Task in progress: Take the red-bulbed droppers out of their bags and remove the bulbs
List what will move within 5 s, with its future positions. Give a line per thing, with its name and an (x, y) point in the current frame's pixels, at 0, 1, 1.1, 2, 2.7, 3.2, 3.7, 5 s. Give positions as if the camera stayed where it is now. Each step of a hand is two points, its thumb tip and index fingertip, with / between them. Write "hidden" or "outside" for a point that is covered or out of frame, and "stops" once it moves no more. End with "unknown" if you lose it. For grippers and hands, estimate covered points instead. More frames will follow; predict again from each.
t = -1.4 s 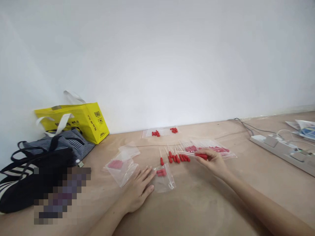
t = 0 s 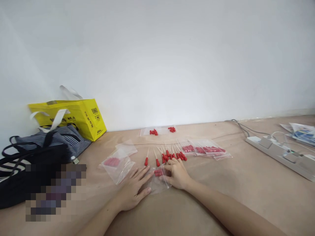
clear zip bag: (155, 180) (155, 181) (154, 180) (153, 181) (154, 179) (129, 157) (138, 154) (138, 154)
clear zip bag: (116, 159) (116, 159) (116, 159) (116, 159) (116, 159) (116, 159) (117, 161) (166, 179)
red-bulbed dropper: (147, 161) (147, 161) (147, 161) (143, 154) (155, 159) stops
small bunch of red-bulbed droppers: (158, 172) (182, 175) (187, 172) (179, 156) (178, 156) hidden hidden hidden
right hand: (160, 179)/(160, 171) (184, 179)/(183, 179) (189, 174)/(188, 174) (175, 155)/(176, 156) (166, 180)/(168, 182) (171, 173)/(169, 174) (172, 174)/(170, 175) (173, 173)/(171, 167)

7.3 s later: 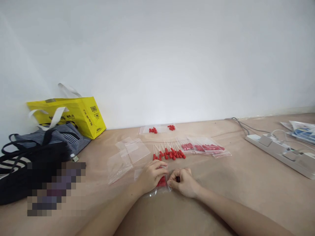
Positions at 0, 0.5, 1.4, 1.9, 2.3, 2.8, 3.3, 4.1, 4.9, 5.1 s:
left hand: (162, 172)/(168, 176) (165, 173)/(169, 176) (164, 174)/(170, 173) (165, 173)/(170, 173) (165, 173)/(170, 173) (166, 174)/(169, 176) (163, 171)/(165, 177) (163, 172)/(165, 178) (165, 173)/(166, 181) (160, 179)/(166, 168)
right hand: (168, 182)/(171, 187) (169, 180)/(172, 187) (171, 175)/(170, 182) (171, 174)/(174, 185) (171, 175)/(170, 183) (171, 176)/(171, 183) (174, 178)/(170, 175) (169, 173)/(170, 177) (167, 175)/(164, 170) (174, 174)/(172, 178)

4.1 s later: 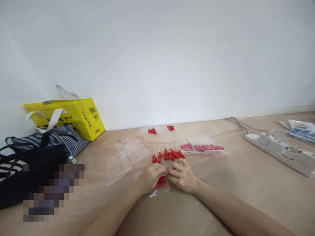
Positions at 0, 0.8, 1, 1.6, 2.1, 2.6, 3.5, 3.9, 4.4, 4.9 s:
small bunch of red-bulbed droppers: hidden hidden (162, 172) (161, 173) (161, 174) (163, 175) (170, 172) (187, 161) (169, 150) (165, 154)
large bunch of red-bulbed droppers: (168, 155) (168, 155) (168, 155) (168, 155) (168, 155) (168, 155) (168, 155) (168, 155) (165, 156) (162, 156)
left hand: (163, 173)/(164, 179) (165, 174)/(165, 182) (160, 181)/(165, 169) (151, 187)/(156, 170) (151, 185)/(156, 170) (152, 184)/(157, 169) (152, 182)/(156, 170) (149, 179)/(154, 170) (163, 161)/(164, 155) (161, 165)/(160, 151)
right hand: (168, 174)/(169, 178) (166, 176)/(164, 171) (173, 175)/(172, 179) (168, 184)/(166, 176) (165, 187)/(165, 174) (162, 187)/(165, 177) (166, 177)/(164, 174) (185, 166)/(183, 165) (170, 150)/(166, 149) (160, 158)/(162, 152)

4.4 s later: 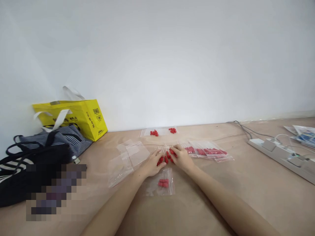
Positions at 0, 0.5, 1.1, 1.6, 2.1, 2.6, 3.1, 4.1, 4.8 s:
clear zip bag: (158, 183) (158, 183) (158, 183) (158, 183) (159, 182) (158, 183) (158, 182) (128, 158) (125, 160)
small bunch of red-bulbed droppers: (163, 184) (163, 184) (163, 184) (163, 184) (163, 184) (165, 184) (187, 163) (167, 157) hidden
left hand: (165, 163)/(166, 158) (162, 167)/(162, 153) (159, 167)/(160, 156) (159, 164)/(160, 153) (157, 181)/(162, 174) (157, 187)/(161, 176) (154, 188)/(157, 174) (122, 158)/(120, 160) (133, 166)/(135, 158)
right hand: (172, 153)/(168, 152) (162, 161)/(164, 154) (171, 153)/(172, 151) (173, 160)/(171, 156) (175, 182)/(175, 181) (168, 190)/(171, 185) (188, 165)/(189, 161) (166, 159)/(166, 158) (194, 160)/(189, 151)

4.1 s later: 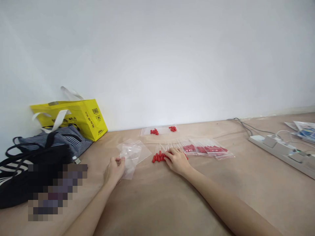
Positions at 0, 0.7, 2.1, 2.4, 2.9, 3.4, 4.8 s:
clear zip bag: (188, 146) (188, 147) (187, 142) (158, 164) (160, 178) (160, 179) (159, 182)
left hand: (123, 157)/(120, 160) (133, 166)/(135, 157) (149, 169)/(151, 161) (135, 162)/(138, 154) (158, 188)/(162, 174) (161, 188)/(163, 174) (166, 173)/(169, 177)
right hand: (166, 157)/(166, 157) (194, 158)/(189, 149) (196, 145)/(192, 145) (182, 166)/(175, 166) (177, 172)/(172, 170) (172, 176)/(172, 175) (170, 173)/(170, 179)

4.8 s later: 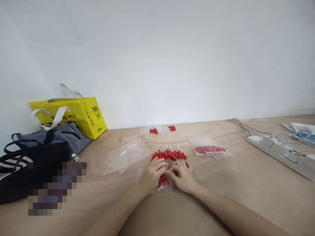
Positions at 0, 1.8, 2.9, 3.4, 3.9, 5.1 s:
small bunch of red-bulbed droppers: (162, 183) (165, 184) (168, 179) (173, 180) (173, 180) (201, 161)
left hand: (164, 172)/(167, 175) (159, 189)/(163, 169) (159, 188)/(161, 168) stops
right hand: (168, 172)/(169, 177) (169, 189)/(170, 180) (167, 188)/(169, 179) (170, 190)/(171, 183) (172, 187)/(170, 184) (198, 166)/(195, 163)

